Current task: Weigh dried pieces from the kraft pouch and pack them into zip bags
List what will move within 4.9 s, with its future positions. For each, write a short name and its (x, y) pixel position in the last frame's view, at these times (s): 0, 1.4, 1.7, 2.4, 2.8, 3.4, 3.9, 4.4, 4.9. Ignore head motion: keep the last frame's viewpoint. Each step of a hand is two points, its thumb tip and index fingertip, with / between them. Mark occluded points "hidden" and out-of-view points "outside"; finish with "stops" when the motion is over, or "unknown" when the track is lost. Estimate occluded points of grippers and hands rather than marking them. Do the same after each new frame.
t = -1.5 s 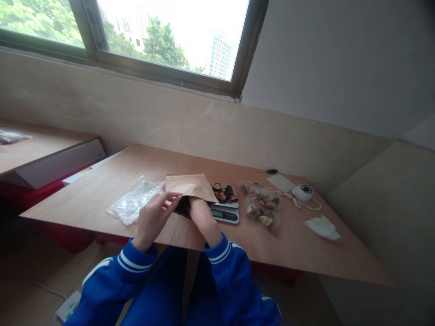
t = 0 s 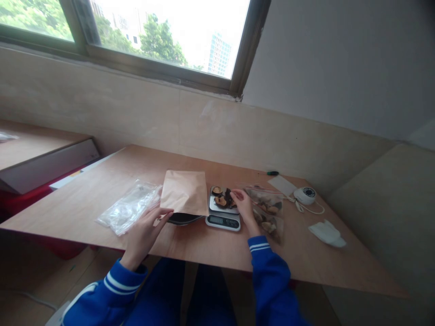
clear zip bag: (129, 206) (129, 206) (129, 206) (133, 202) (164, 187) (206, 213) (203, 231) (202, 220) (202, 211)
left hand: (171, 215)/(171, 212) (169, 217)/(171, 207) (158, 211)/(156, 202) (129, 206)/(125, 205) (161, 212)/(163, 203) (204, 241)/(205, 223) (190, 226)/(192, 212) unknown
right hand: (233, 192)/(234, 191) (247, 225)/(242, 225) (247, 225)/(242, 225) (245, 225)/(241, 226) (231, 221)/(225, 217) (212, 228)/(210, 227) (230, 222)/(225, 228) (218, 196)/(232, 193) (219, 203)/(225, 195)

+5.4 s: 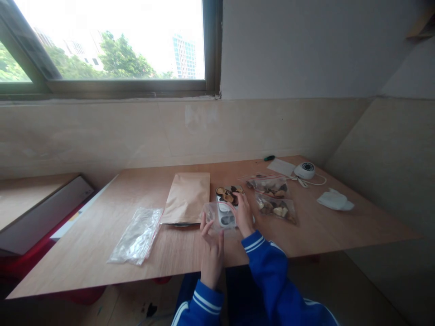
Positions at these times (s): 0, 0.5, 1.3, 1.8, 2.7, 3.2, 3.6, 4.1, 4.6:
clear zip bag: (219, 217) (219, 217) (219, 222) (220, 220) (221, 221) (221, 221) (221, 221) (220, 222) (224, 225)
handful of dried brown slices: (231, 197) (238, 190) (223, 227) (223, 229) (223, 227) (222, 227) (223, 227) (225, 232) (227, 237)
few dark dried slices: (220, 191) (220, 191) (220, 191) (222, 193) (237, 192) (234, 192) (233, 194) (220, 219) (219, 221)
right hand: (229, 201)/(232, 193) (239, 198)/(241, 192) (222, 208)/(219, 204) (226, 197)/(216, 193) (231, 195)/(227, 189) (236, 195)/(233, 193) (238, 200)/(234, 196) (227, 213)/(221, 204) (234, 229)/(230, 225)

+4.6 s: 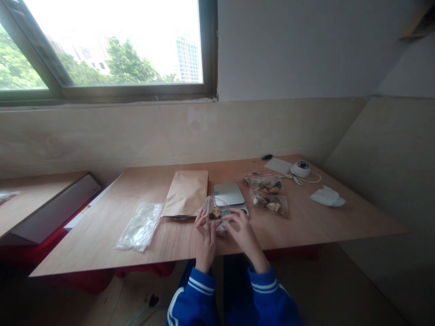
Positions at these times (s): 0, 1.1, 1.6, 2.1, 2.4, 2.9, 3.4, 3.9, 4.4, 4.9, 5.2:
clear zip bag: (217, 216) (217, 235) (204, 244) (216, 237) (217, 240) (218, 239) (211, 237) (214, 236) (217, 239) (212, 238) (214, 237)
left hand: (213, 224)/(207, 216) (185, 222)/(192, 229) (168, 231)/(178, 235) (187, 228)/(189, 227) (190, 230)/(191, 231) (193, 232)/(192, 231) (184, 230)/(184, 230) (187, 231)/(186, 230) (188, 228)/(189, 230) (187, 229)/(188, 228) (191, 232)/(190, 230)
right hand: (227, 220)/(224, 217) (240, 215)/(232, 213) (227, 223)/(220, 220) (242, 213)/(237, 210) (247, 219)/(241, 216) (247, 219)/(244, 219) (242, 222)/(239, 222) (243, 216)/(240, 214) (243, 214)/(241, 214) (236, 215)/(232, 215) (238, 219)/(235, 218)

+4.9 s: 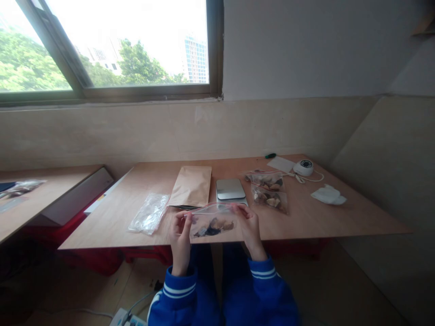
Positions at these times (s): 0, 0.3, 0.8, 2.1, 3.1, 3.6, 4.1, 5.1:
left hand: (190, 214)/(191, 214) (193, 217)/(193, 216) (189, 217)/(188, 217) (195, 219)/(195, 218) (197, 220)/(197, 220) (200, 223)/(199, 224) (196, 220)/(197, 219) (198, 220)/(195, 220)
right hand: (234, 205)/(231, 205) (236, 209)/(234, 209) (235, 209)/(234, 210) (235, 210)/(235, 210) (229, 210)/(226, 210) (234, 213)/(232, 216) (223, 218)/(221, 216) (224, 215)/(222, 216)

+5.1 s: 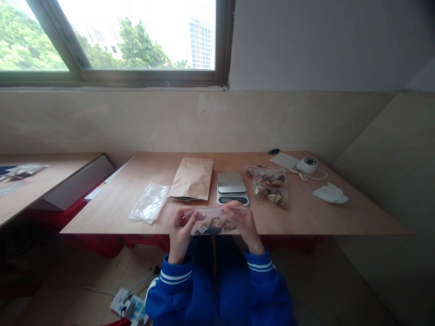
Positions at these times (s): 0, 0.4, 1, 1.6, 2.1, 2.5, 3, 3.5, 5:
left hand: (198, 212)/(195, 212) (202, 214)/(201, 208) (200, 214)/(198, 212) (209, 214)/(209, 210) (209, 214)/(211, 214) (207, 213)/(209, 214) (206, 215)/(209, 215) (207, 213)/(209, 213) (202, 210)/(212, 212)
right hand: (224, 208)/(222, 209) (226, 208)/(225, 208) (220, 213)/(217, 211) (223, 207)/(223, 209) (215, 212)/(215, 213) (213, 210)/(214, 212) (210, 212)/(210, 212) (210, 211)/(211, 213) unknown

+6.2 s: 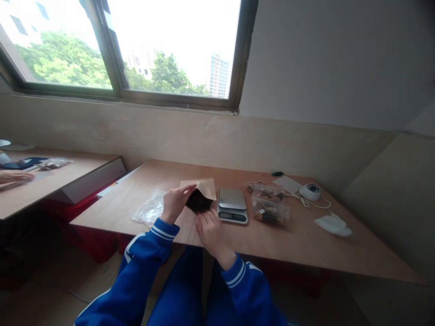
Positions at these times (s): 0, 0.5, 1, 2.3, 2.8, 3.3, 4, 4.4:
kraft paper pouch: (198, 193) (204, 200) (207, 199) (209, 196) (206, 195) stops
left hand: (194, 188)/(194, 185) (210, 211)/(211, 207) (215, 209)/(216, 206) (214, 201)/(213, 200) (207, 196)/(206, 195) (202, 202)/(200, 199) (203, 201)/(202, 200) (204, 198)/(203, 196)

